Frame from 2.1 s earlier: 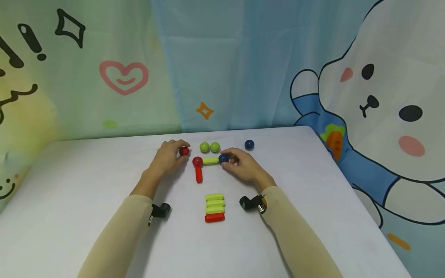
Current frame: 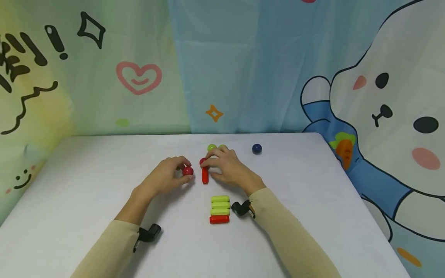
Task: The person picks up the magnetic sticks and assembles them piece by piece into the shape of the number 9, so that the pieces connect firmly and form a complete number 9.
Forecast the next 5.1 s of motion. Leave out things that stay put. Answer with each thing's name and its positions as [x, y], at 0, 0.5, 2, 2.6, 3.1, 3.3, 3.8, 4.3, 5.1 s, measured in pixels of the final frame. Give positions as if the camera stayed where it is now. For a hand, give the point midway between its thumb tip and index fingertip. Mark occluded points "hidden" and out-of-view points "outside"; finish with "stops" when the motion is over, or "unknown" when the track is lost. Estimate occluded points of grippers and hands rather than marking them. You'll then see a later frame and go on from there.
red magnetic ball: [188, 171] [187, 177] [197, 184] [200, 185] [201, 187] [202, 186] stops
magnetic stick and ball assembly: [205, 168] [205, 172] [204, 172] [218, 165] [219, 167] [219, 165] [218, 161] stops
left hand: [197, 171] [195, 178] [205, 182] [206, 185] [208, 187] [209, 186] stops
right hand: [212, 169] [210, 172] [209, 172] [220, 165] [233, 168] [236, 167] [235, 161] [235, 159] [239, 162]

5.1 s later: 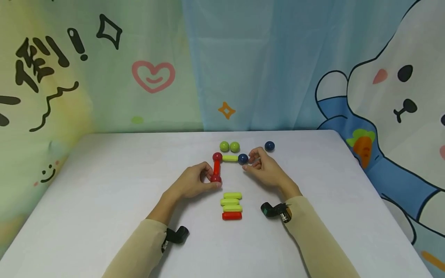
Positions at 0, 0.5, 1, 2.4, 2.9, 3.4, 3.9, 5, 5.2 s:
yellow-green magnetic stick: [232, 195] [232, 195] [232, 195] [231, 195] [238, 192] [248, 186] [246, 181] [243, 178] [243, 178]
right hand: [252, 160] [248, 172] [244, 179] [238, 193] [241, 192] [247, 186] [249, 181] [246, 179] [245, 179]

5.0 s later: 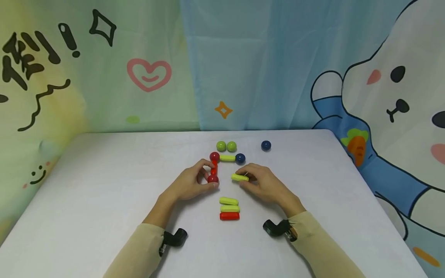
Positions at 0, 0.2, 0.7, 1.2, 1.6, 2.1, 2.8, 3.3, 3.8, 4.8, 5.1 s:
yellow-green magnetic stick: [240, 178] [240, 178] [240, 179] [238, 180] [234, 179] stops
left hand: [222, 175] [223, 178] [227, 180] [227, 179] [225, 179] [225, 180] [228, 180] [234, 181] stops
right hand: [243, 178] [243, 178] [244, 178] [243, 180] [239, 179] [237, 180] [237, 178] [242, 177] [242, 177] [254, 172] [251, 177]

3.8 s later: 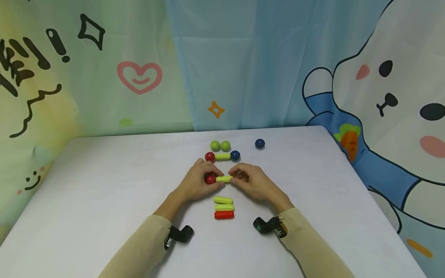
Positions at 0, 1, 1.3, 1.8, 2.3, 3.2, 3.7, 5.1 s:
yellow-green magnetic stick: [223, 200] [223, 200] [223, 200] [223, 200] [223, 200] [221, 199] [231, 196] [245, 180]
right hand: [236, 176] [247, 171] [245, 176] [240, 185] [230, 189] [224, 195] [233, 195] [247, 180]

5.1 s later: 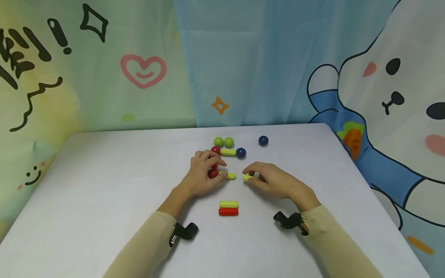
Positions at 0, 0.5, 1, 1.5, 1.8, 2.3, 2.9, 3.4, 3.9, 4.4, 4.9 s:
yellow-green magnetic stick: [249, 178] [250, 178] [253, 180] [250, 175] [248, 173] [245, 169] [242, 165] [237, 167] stops
left hand: [231, 170] [230, 154] [237, 148] [236, 154] [235, 155] [232, 157] stops
right hand: [251, 177] [253, 179] [257, 179] [254, 176] [253, 172] [250, 170] [248, 165] [243, 166] stops

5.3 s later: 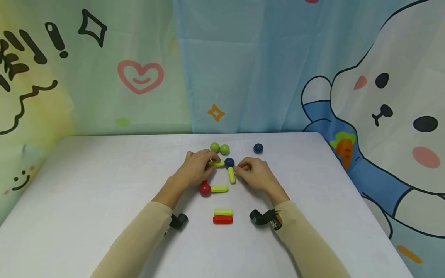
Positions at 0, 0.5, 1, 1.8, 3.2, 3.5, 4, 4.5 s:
dark blue magnetic ball: [258, 148] [258, 148] [258, 150] [260, 158] [261, 168] [256, 171] [251, 174] [248, 177]
left hand: [223, 164] [222, 164] [223, 168] [224, 181] [224, 189] stops
right hand: [242, 168] [252, 156] [257, 153] [261, 157] [262, 166] [256, 169] [253, 173] [249, 176]

